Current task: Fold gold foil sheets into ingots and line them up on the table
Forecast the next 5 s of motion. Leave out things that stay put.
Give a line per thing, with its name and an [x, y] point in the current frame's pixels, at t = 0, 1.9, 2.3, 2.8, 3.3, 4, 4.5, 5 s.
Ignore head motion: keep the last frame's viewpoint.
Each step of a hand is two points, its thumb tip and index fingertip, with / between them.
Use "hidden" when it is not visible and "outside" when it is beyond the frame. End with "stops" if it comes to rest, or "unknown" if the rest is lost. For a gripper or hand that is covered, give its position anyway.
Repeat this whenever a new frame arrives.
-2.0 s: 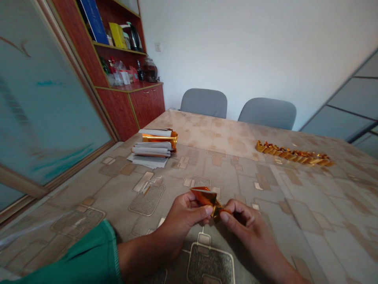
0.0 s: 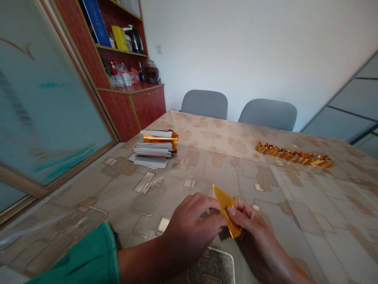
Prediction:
folded gold foil ingot: [226, 211] [222, 215] [217, 214] [221, 217] [222, 222] [220, 210] [219, 208] [221, 212]
left hand: [220, 222]/[228, 226] [222, 215]/[213, 211] [224, 219]/[213, 217] [223, 218]/[224, 225] [226, 227]/[227, 237] [224, 211]/[217, 216] [223, 209]/[214, 211] [223, 212]/[216, 218]
right hand: [230, 210]/[233, 219] [227, 237]/[212, 226] [228, 226]/[225, 231] [221, 221]/[229, 228] [216, 230]/[229, 243] [227, 218]/[225, 210] [224, 215]/[230, 222] [227, 216]/[230, 222]

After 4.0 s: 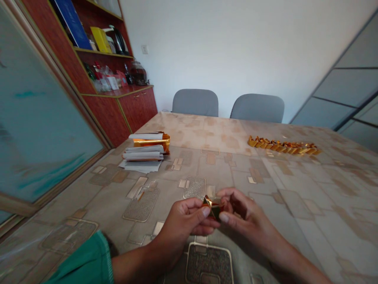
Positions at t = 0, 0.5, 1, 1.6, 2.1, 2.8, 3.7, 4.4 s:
left hand: [217, 209]/[212, 214] [216, 206]/[209, 209] [216, 210]/[211, 215] [219, 210]/[214, 217] [219, 214]/[213, 218] [216, 210]/[210, 215] [216, 214]/[205, 216] [213, 206]/[207, 208]
right hand: [220, 214]/[219, 207] [217, 212]/[225, 218] [221, 213]/[224, 218] [219, 214]/[223, 220] [216, 216]/[223, 222] [213, 219]/[218, 217] [220, 213]/[221, 220] [220, 209]/[223, 212]

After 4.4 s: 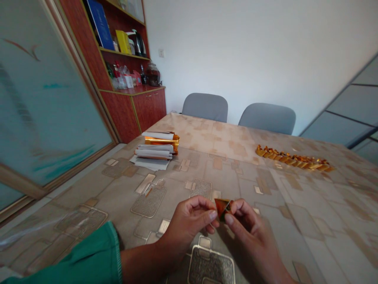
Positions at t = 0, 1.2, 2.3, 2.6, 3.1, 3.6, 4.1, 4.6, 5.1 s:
folded gold foil ingot: [223, 208] [222, 211] [230, 244] [229, 243] [230, 239] [226, 236] [224, 238] [221, 234] [219, 230]
left hand: [221, 211]/[213, 212] [224, 215]/[212, 217] [226, 236]/[218, 231] [225, 243]/[221, 235] [226, 232]/[222, 237] unknown
right hand: [227, 215]/[229, 218] [221, 219]/[228, 228] [231, 226]/[231, 246] [237, 228]/[233, 251] [234, 225]/[235, 244] [233, 227]/[226, 242] [231, 228]/[225, 239] [228, 222]/[239, 246] [226, 225]/[227, 246]

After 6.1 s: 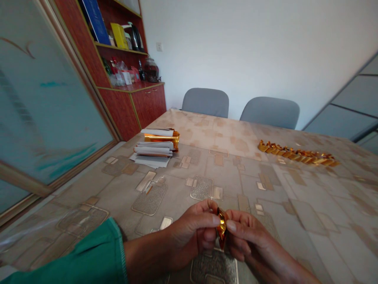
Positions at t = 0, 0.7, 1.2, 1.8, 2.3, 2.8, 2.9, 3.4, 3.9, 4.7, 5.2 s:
folded gold foil ingot: [222, 226] [221, 227] [228, 212] [219, 209] [225, 223] [224, 226] [223, 223] [228, 238] [229, 233] [222, 232] [222, 229]
left hand: [226, 223]/[218, 216] [227, 229]/[219, 217] [223, 222]/[224, 208] [220, 220]/[219, 209] [219, 220]/[224, 211] [220, 222]/[225, 207] [220, 221]/[225, 208] [226, 232]/[229, 219] [221, 219]/[226, 216] [226, 224]/[219, 218] [228, 221]/[218, 219]
right hand: [228, 222]/[233, 242] [228, 222]/[235, 246] [236, 217]/[226, 212] [241, 225]/[221, 234] [240, 233]/[236, 246] [235, 233]/[232, 241] [237, 228]/[236, 247] [238, 218]/[258, 269] [237, 221]/[250, 261] [229, 218]/[244, 254] [229, 218]/[244, 252]

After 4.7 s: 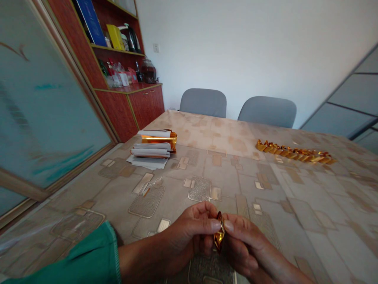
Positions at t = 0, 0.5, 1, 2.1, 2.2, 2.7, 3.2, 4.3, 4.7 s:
folded gold foil ingot: [219, 233] [219, 230] [223, 223] [214, 210] [219, 213] stops
left hand: [223, 225]/[216, 219] [225, 221]/[216, 220] [219, 210]/[218, 212] [218, 207]/[216, 204] [217, 205]/[214, 203] [215, 206]/[212, 201] [214, 207]/[213, 204] [212, 204]/[215, 209] [212, 205]/[214, 209]
right hand: [226, 219]/[242, 254] [226, 219]/[242, 253] [230, 213]/[243, 242] [226, 218]/[222, 204] [221, 225]/[218, 206] [224, 227]/[217, 218] [223, 226]/[213, 217] [220, 229]/[208, 216] [222, 229]/[213, 218]

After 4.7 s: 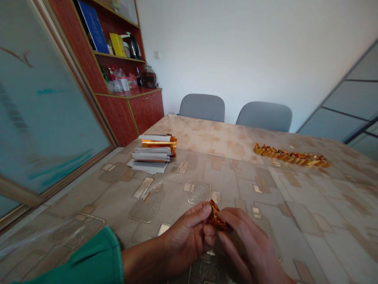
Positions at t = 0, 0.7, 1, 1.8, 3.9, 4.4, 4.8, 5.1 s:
folded gold foil ingot: [217, 217] [221, 209] [247, 169] [252, 148] [256, 147] stops
gold foil sheet with white back: hidden hidden hidden hidden hidden [194, 158] [233, 232] [235, 226]
left hand: [212, 208]/[213, 212] [216, 208]/[215, 202] [218, 223]/[216, 210] [216, 222]/[215, 213] unknown
right hand: [222, 233]/[213, 221] [229, 222]/[223, 218] [250, 174]/[247, 173] [252, 150]/[255, 145] [246, 203]/[241, 213] [258, 199]/[240, 188] [249, 218]/[232, 205] [240, 211]/[233, 191]

